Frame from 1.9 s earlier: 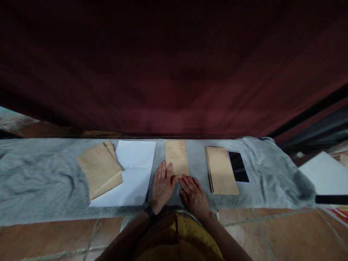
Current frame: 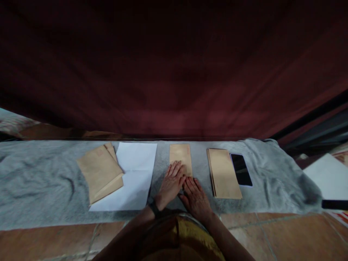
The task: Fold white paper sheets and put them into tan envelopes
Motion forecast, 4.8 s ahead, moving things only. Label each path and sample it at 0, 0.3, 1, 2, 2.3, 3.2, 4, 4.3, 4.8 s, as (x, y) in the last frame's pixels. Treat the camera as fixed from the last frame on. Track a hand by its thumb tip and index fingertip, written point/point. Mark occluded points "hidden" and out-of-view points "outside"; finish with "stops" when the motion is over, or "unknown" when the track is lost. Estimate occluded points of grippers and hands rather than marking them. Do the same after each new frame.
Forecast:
left hand: (182, 177)/(185, 167) (188, 161)/(188, 151) (189, 162)/(191, 152) (185, 197)/(191, 182) (185, 205)/(186, 191) (184, 207)/(186, 191) (189, 167)/(187, 156) (185, 164)/(181, 153) (178, 164)/(174, 154)
right hand: (181, 197)/(181, 182) (181, 197)/(178, 182) (181, 197)/(178, 183) (194, 187)/(189, 183) (178, 172)/(177, 162) (184, 165)/(188, 155) (185, 183)/(184, 169) (184, 181)/(184, 168) (184, 179)/(185, 169)

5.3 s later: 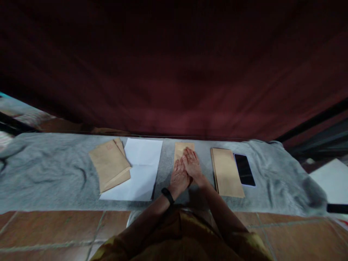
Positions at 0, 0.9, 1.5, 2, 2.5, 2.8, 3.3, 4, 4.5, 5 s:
left hand: (190, 175)/(189, 161) (189, 173)/(186, 161) (182, 172)/(182, 159) (191, 165)/(190, 155) (194, 155)/(192, 146) (193, 158)/(194, 150) (191, 170)/(194, 160) (191, 198)/(194, 185) (190, 205)/(191, 190) (188, 207)/(190, 187)
right hand: (185, 158)/(184, 151) (193, 161)/(196, 152) (188, 173)/(191, 163) (192, 175)/(192, 164) (190, 173)/(193, 163) (191, 174)/(193, 163) (194, 175)/(193, 165) (194, 175)/(194, 164) (191, 188)/(185, 177) (194, 197)/(191, 182)

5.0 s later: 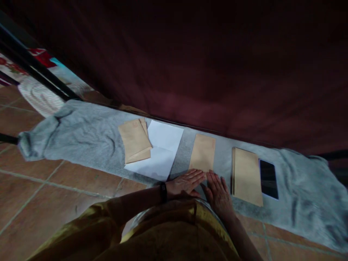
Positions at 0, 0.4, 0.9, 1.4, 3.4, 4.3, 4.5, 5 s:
tan paper envelope: (203, 155) (203, 155) (204, 155) (221, 156) (202, 160) (204, 155) stops
left hand: (200, 197)/(205, 179) (193, 187)/(197, 176) (200, 175)/(205, 171) (204, 158)/(205, 157) unknown
right hand: (207, 189)/(207, 175) (209, 191)/(210, 177) (213, 182)/(212, 171) (229, 173)/(237, 163) (205, 164)/(215, 156) (206, 174)/(207, 162) (203, 178)/(201, 167) (200, 184)/(196, 172)

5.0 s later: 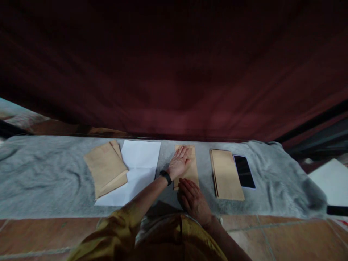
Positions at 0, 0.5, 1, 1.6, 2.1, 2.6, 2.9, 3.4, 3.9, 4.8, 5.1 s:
tan paper envelope: (186, 166) (186, 166) (186, 166) (185, 168) (185, 167) (185, 167) (186, 167) (193, 157) (189, 167) (187, 169) (187, 169)
left hand: (190, 161)/(189, 150) (193, 159)/(195, 151) (191, 177)/(196, 169) (186, 205)/(191, 185) (181, 208)/(188, 190) (177, 199)/(179, 185) (176, 188)/(178, 175) (185, 176)/(183, 166) (182, 185)/(178, 172) (194, 162)/(194, 153) (195, 159)/(196, 150)
right hand: (184, 198)/(178, 186) (189, 196)/(182, 186) (190, 193)/(184, 188) (192, 192)/(187, 189) (193, 202)/(187, 190) (196, 202)/(191, 189) (193, 197)/(190, 187) (200, 179)/(195, 175) (185, 192)/(181, 193) (187, 199)/(184, 184) (188, 203)/(182, 187)

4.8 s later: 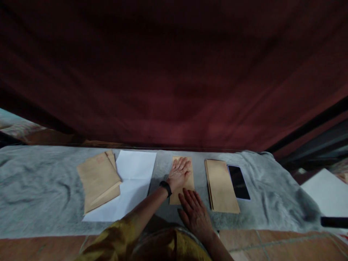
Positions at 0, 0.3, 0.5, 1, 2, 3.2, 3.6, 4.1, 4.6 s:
left hand: (189, 173)/(190, 163) (190, 169)/(191, 160) (191, 171)/(191, 161) (190, 184)/(192, 174) (185, 223)/(190, 207) (188, 185)/(190, 174) (191, 172)/(190, 161) (188, 197)/(192, 184) (183, 229)/(187, 204)
right hand: (182, 213)/(179, 196) (182, 217)/(177, 199) (183, 217)/(177, 199) (187, 210)/(180, 204) (183, 170)/(185, 161) (184, 217)/(181, 203) (191, 216)/(182, 204) (191, 219)/(184, 207) (192, 219)/(186, 209)

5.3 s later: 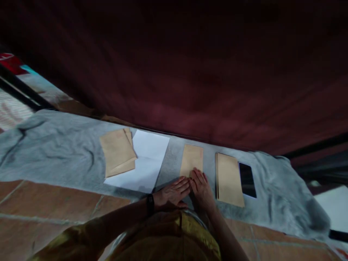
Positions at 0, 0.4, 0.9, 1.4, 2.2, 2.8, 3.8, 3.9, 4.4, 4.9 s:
tan paper envelope: (191, 165) (192, 167) (192, 166) (192, 165) (192, 167) (192, 168) (193, 165) (193, 164) (214, 163) (227, 176)
left hand: (187, 208)/(193, 189) (187, 206)/(195, 189) (186, 205)/(193, 190) (190, 181)/(194, 174) (197, 171)/(199, 161) (187, 207)/(193, 189) (186, 205)/(194, 188) (185, 204)/(193, 187) (185, 196)/(192, 185) (184, 195)/(192, 185)
right hand: (193, 184)/(189, 175) (193, 158)/(196, 151) (193, 174)/(194, 164) (192, 200)/(191, 185) (198, 201)/(191, 188) (197, 200)/(192, 189) (203, 182)/(201, 179) (202, 182)/(201, 178) (223, 179)/(224, 173) (243, 198)/(241, 192)

